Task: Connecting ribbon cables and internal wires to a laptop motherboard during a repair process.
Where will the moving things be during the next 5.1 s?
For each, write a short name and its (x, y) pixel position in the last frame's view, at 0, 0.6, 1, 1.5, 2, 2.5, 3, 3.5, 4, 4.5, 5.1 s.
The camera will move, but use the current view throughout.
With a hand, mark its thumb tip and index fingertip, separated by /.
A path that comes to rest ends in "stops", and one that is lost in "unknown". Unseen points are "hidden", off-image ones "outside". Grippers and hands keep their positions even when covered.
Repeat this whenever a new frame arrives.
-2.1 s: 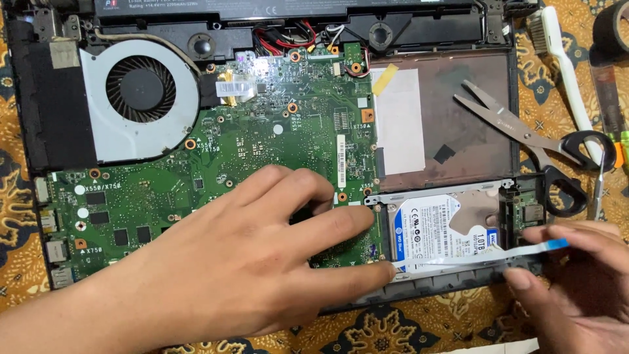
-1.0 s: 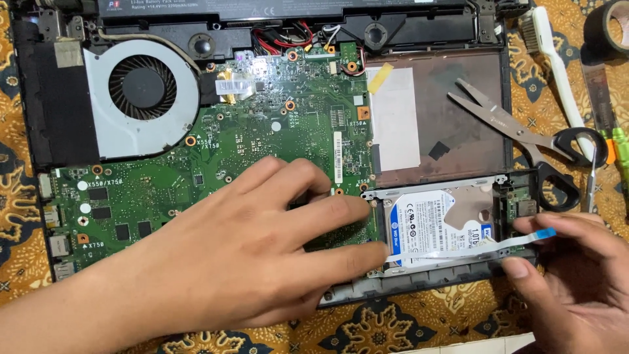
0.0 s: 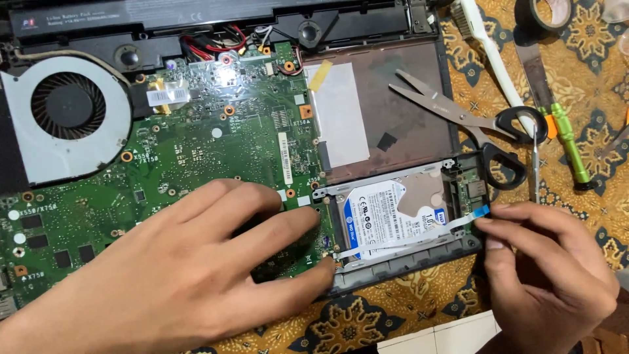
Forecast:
white ribbon cable with blue tips: (415, 238) (416, 242) (414, 244) (416, 241) (419, 243) (425, 241) (429, 241) (436, 240) (438, 241) (422, 235) (423, 238)
left hand: (294, 287)/(323, 266) (297, 304)/(329, 268) (297, 298)/(330, 264) (299, 295)/(327, 260) (295, 293)/(330, 263) (300, 290)/(320, 262) (303, 299)/(314, 262) (300, 313)/(313, 262) (296, 286)/(310, 252) (299, 299)/(301, 257) outside/(315, 321)
right hand: (497, 225)/(486, 215) (495, 233)/(481, 219) (471, 243)/(470, 225) (482, 219)/(492, 208) (491, 218)/(491, 212) (478, 223)/(483, 217) (486, 226)/(486, 222) (473, 224)/(484, 219) (485, 230)/(481, 223) (503, 226)/(505, 223) (416, 324)/(405, 321)

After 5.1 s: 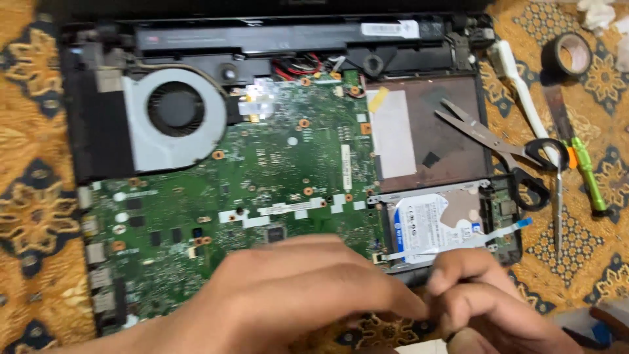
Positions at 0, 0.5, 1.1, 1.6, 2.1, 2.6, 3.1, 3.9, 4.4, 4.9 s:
tiny black connector latch: hidden hidden hidden (372, 310) (369, 315) (352, 302) (357, 300) (354, 300) (390, 279) (387, 259)
left hand: (389, 347)/(413, 292) outside/(383, 325) (356, 337)/(370, 300) (359, 330)/(360, 300) (355, 349)/(356, 316) (350, 352)/(359, 315) (354, 341)/(351, 303) outside/(353, 311) (336, 316)/(371, 286) (329, 243)/(332, 234)
right hand: (453, 327)/(440, 325) (403, 312)/(390, 316) (405, 306)/(381, 306) (395, 304)/(381, 307) (375, 309)/(372, 302) (362, 306)/(350, 306) (360, 298)/(358, 294) (359, 291)/(356, 286) (405, 276)/(399, 276) (395, 265)/(401, 263)

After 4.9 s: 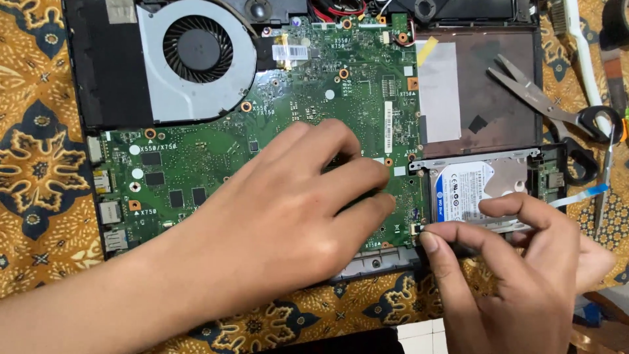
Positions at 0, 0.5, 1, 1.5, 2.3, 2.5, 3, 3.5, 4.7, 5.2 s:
white ribbon cable with blue tips: (506, 218) (506, 218) (544, 215) (572, 161) (425, 195) stops
left hand: (373, 205)/(379, 194) (366, 221)/(383, 206) (383, 217)/(388, 204) (385, 223)/(392, 203) (383, 215)/(396, 199) (412, 248)/(412, 223) (447, 307)/(463, 279) (458, 324)/(464, 287) (338, 209)/(302, 238) (323, 203)/(276, 260)
right hand: (431, 234)/(438, 233) (513, 246)/(515, 240) (514, 214)/(515, 215) (538, 164)/(544, 162) (491, 223)/(497, 216) (474, 261)/(468, 265) (449, 277)/(441, 276) (444, 290)/(433, 283) (426, 236)/(440, 230) (427, 235)/(443, 231)

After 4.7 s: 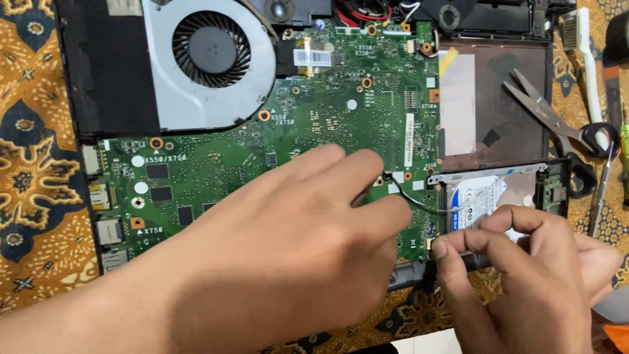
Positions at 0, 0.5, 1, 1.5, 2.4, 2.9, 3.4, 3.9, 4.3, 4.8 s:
left hand: (374, 231)/(337, 262) (359, 224)/(310, 287) (346, 240)/(323, 279) (345, 233)/(326, 279) (365, 245)/(360, 247) (361, 249)/(365, 253) (354, 261)/(365, 259) (357, 261)/(370, 253) (360, 268)/(375, 254) (363, 257)/(367, 257)

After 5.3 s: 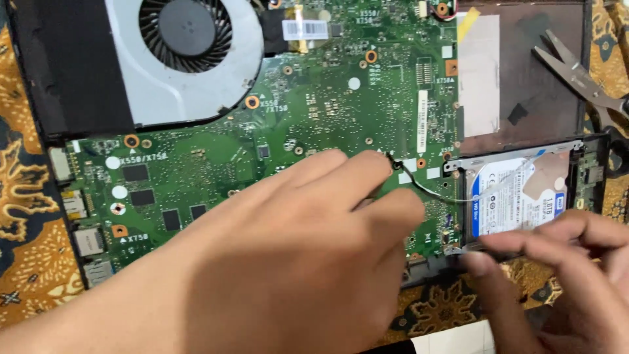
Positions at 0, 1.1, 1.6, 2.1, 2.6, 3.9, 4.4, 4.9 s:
tiny black connector latch: hidden (447, 244) (452, 241) (454, 239) (457, 238) (463, 238) stops
left hand: (378, 243)/(372, 243) (425, 292)/(430, 225) (423, 289)/(429, 223) (432, 290)/(436, 223) (438, 292)/(441, 224) (445, 289)/(445, 220) (449, 309)/(449, 236) (461, 317)/(456, 242)
right hand: (471, 250)/(488, 232) (447, 263)/(466, 241) (469, 281)/(451, 244) (476, 261)/(444, 224) (485, 267)/(452, 229) (479, 258)/(453, 241) (482, 260)/(483, 219) (490, 264)/(461, 228)

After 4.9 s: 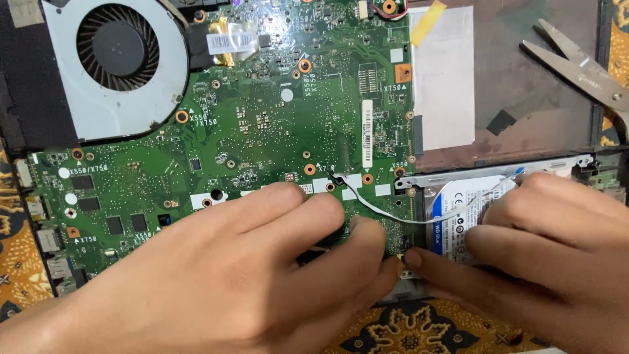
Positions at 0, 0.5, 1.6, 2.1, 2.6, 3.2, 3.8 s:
left hand: (357, 347)/(379, 263) (371, 350)/(392, 264) (349, 345)/(383, 250) (351, 347)/(384, 250) (366, 351)/(398, 253) (374, 353)/(404, 255) (373, 347)/(400, 250)
right hand: (447, 288)/(410, 246) (446, 311)/(408, 251) (495, 246)/(408, 285) (488, 286)/(415, 279) (482, 269)/(415, 269) (479, 274)/(413, 270) (473, 283)/(413, 281)

